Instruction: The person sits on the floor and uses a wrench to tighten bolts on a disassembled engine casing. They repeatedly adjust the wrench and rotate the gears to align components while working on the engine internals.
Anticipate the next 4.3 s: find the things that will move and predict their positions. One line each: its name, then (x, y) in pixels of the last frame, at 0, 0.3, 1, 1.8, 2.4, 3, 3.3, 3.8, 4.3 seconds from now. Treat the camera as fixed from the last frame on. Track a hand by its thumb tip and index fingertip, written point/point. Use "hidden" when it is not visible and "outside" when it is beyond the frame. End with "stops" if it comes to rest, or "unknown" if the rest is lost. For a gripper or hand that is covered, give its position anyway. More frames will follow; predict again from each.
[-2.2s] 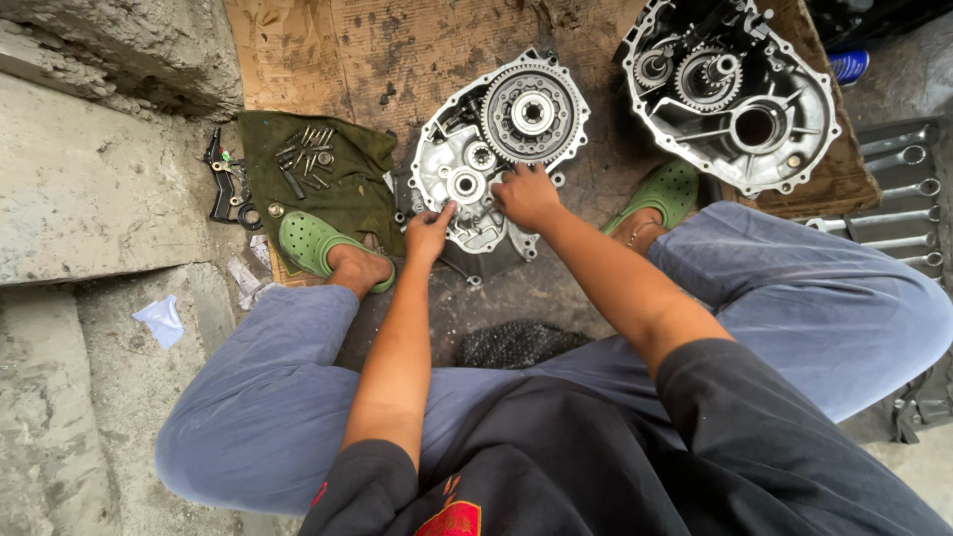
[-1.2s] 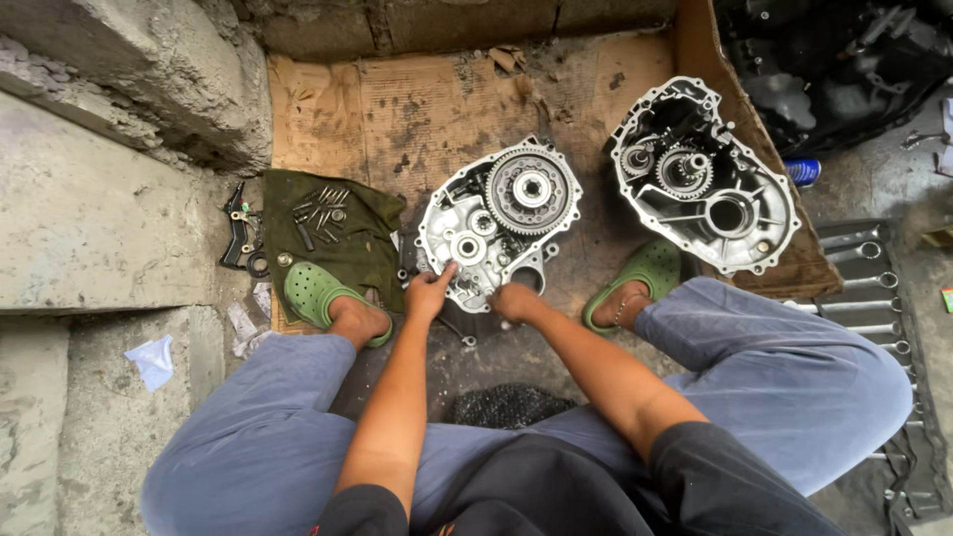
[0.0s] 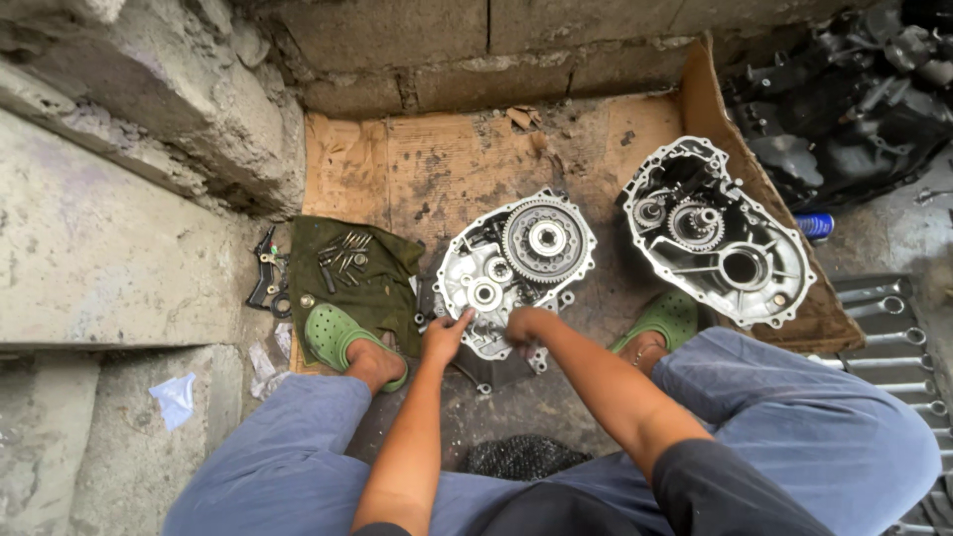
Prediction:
small silver wrench: (514, 333) (511, 342) (506, 363) (501, 291) (505, 364) (512, 355) (500, 289) (506, 365) (503, 366)
right hand: (512, 342)/(519, 354) (515, 324)/(517, 313) (492, 332)/(492, 344) (501, 307)/(500, 297) (494, 335)/(491, 351) (494, 335)/(510, 352) (498, 313)/(498, 299) (493, 339)/(498, 351) (490, 338)/(494, 354)

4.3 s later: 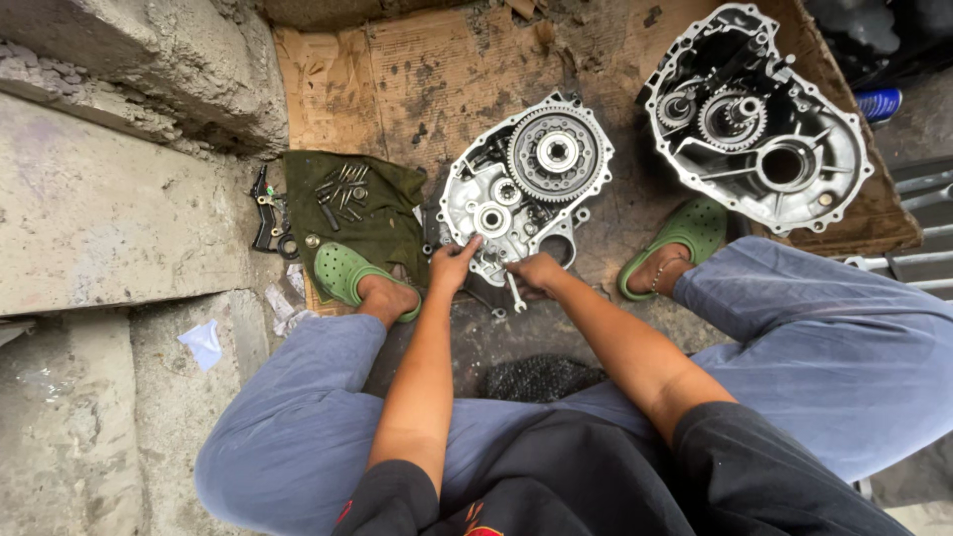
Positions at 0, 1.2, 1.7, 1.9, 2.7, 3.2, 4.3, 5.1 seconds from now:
small silver wrench: (514, 289) (526, 234) (511, 291) (518, 265) (525, 293) (502, 291) (524, 261) (514, 235)
right hand: (498, 262)/(503, 277) (514, 236)/(519, 233) (501, 262)/(500, 270) (504, 258)/(512, 258) (507, 264)/(509, 271) (503, 258)/(500, 265) (514, 259)/(522, 258) (516, 254)/(524, 247)

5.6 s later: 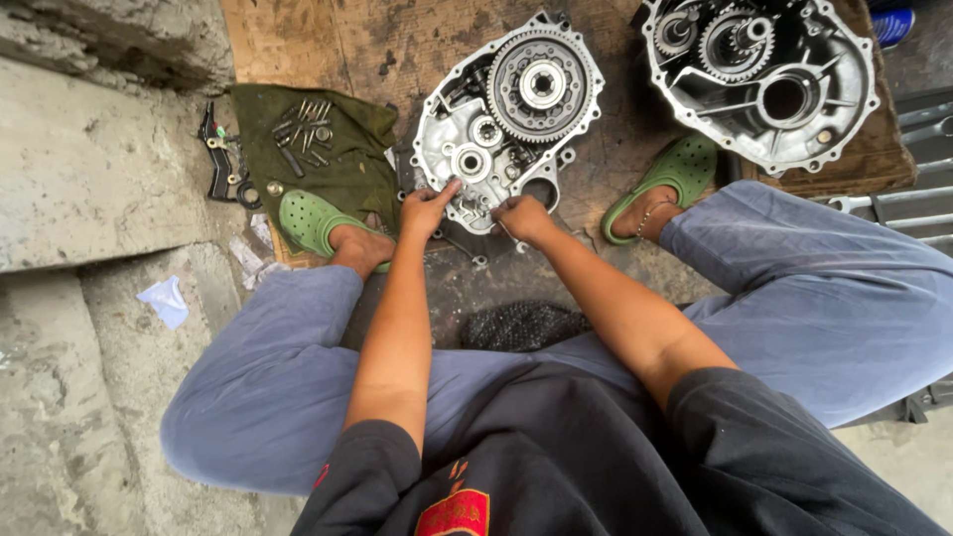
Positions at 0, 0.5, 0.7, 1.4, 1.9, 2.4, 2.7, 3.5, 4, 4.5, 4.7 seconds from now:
small silver wrench: (509, 234) (508, 219) (479, 169) (486, 235) (482, 158) (492, 235) (508, 227) (505, 232) (494, 173) (488, 193) (479, 191)
right hand: (488, 208)/(492, 216) (487, 204)/(499, 209) (484, 176)/(490, 171) (479, 206)/(478, 214) (481, 169)/(489, 162) (481, 207)/(479, 216) (491, 204)/(496, 207) (486, 207)/(490, 218) (492, 189)/(496, 181) (489, 206)/(489, 185) (485, 209)/(481, 187)

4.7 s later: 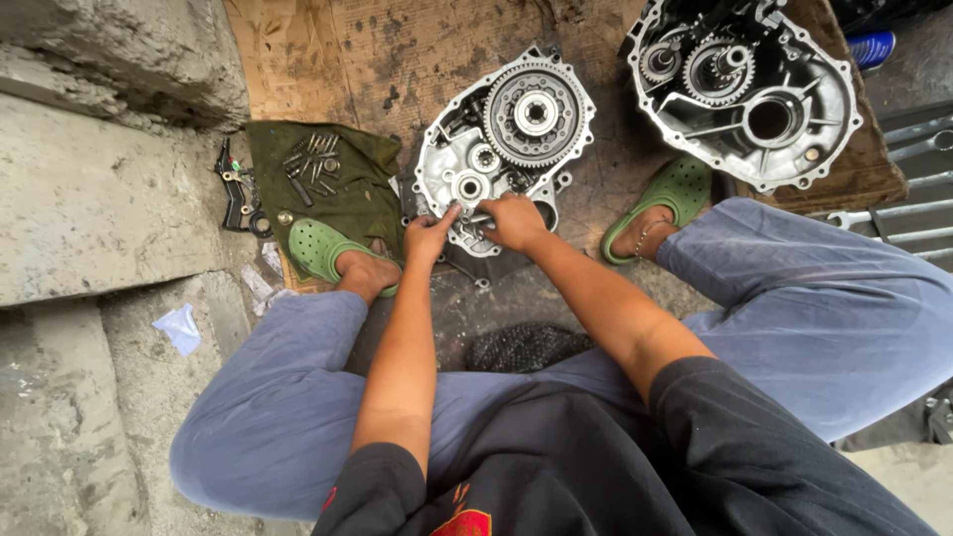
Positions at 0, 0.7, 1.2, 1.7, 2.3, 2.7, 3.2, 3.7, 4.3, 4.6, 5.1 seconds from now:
left hand: (460, 207)/(442, 229) (453, 194)/(445, 210) (453, 200)/(451, 216) (452, 205)/(451, 219) (451, 207)/(452, 218) (453, 207)/(453, 218) (455, 202)/(452, 217) (470, 205)/(474, 227) (467, 213)/(458, 227) (467, 212)/(466, 230) (460, 209)/(453, 223)

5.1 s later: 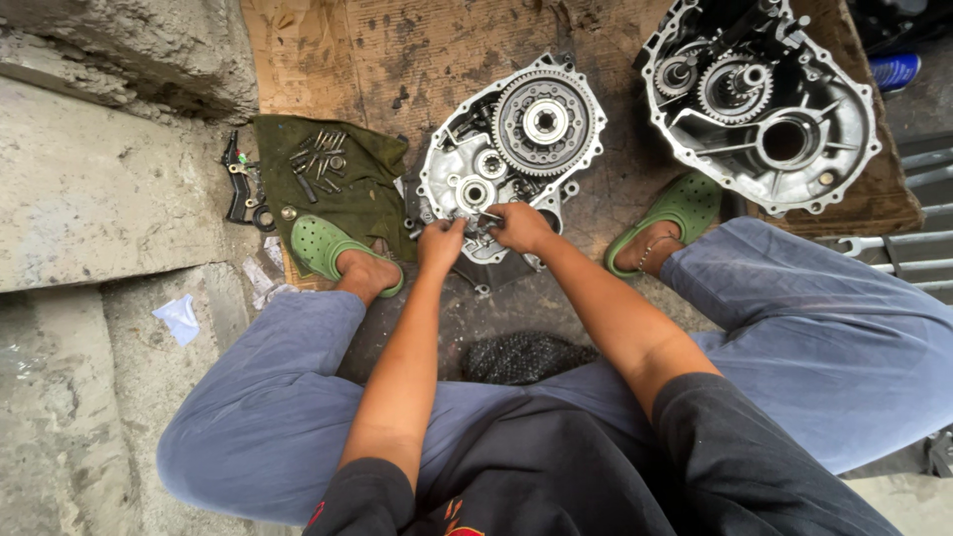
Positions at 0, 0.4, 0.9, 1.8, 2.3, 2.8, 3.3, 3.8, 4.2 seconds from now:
left hand: (464, 215)/(456, 227) (461, 214)/(452, 228) (461, 216)/(460, 232) (467, 217)/(455, 203) stops
right hand: (490, 233)/(484, 219) (481, 229)/(494, 224) (483, 228)/(504, 225) stops

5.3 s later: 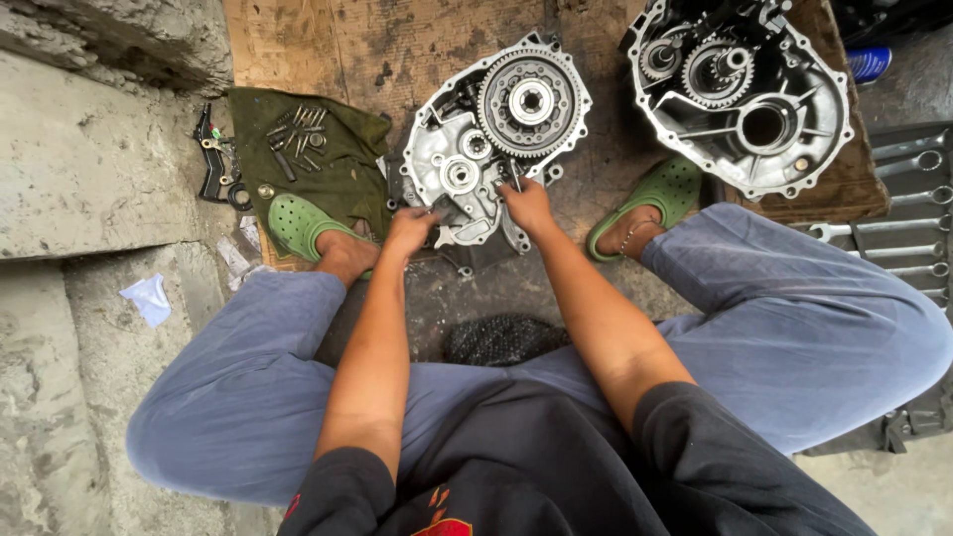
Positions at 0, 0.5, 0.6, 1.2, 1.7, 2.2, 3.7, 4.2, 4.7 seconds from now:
small silver wrench: (515, 177) (484, 193) (476, 189) (459, 164) (459, 162) (460, 163) (572, 200) (575, 213) hidden
small metal shifter bracket: (444, 217) (397, 180) (399, 183) (390, 177) (391, 179) (392, 180) (441, 201) (427, 204) hidden
left hand: (444, 204)/(434, 204) (384, 179)/(386, 185) (387, 182)/(389, 188) (381, 178)/(386, 183) (381, 181)/(385, 189) (383, 182)/(388, 193) (448, 225)/(451, 210) (455, 190)/(437, 209) (485, 186)/(462, 194)
right hand: (496, 181)/(499, 185) (475, 205)/(484, 190) (470, 202)/(478, 188) (448, 174)/(461, 161) (449, 171)/(463, 157) (449, 170)/(461, 161) (558, 199)/(572, 204) (564, 216)/(578, 221) (567, 195)/(588, 189)

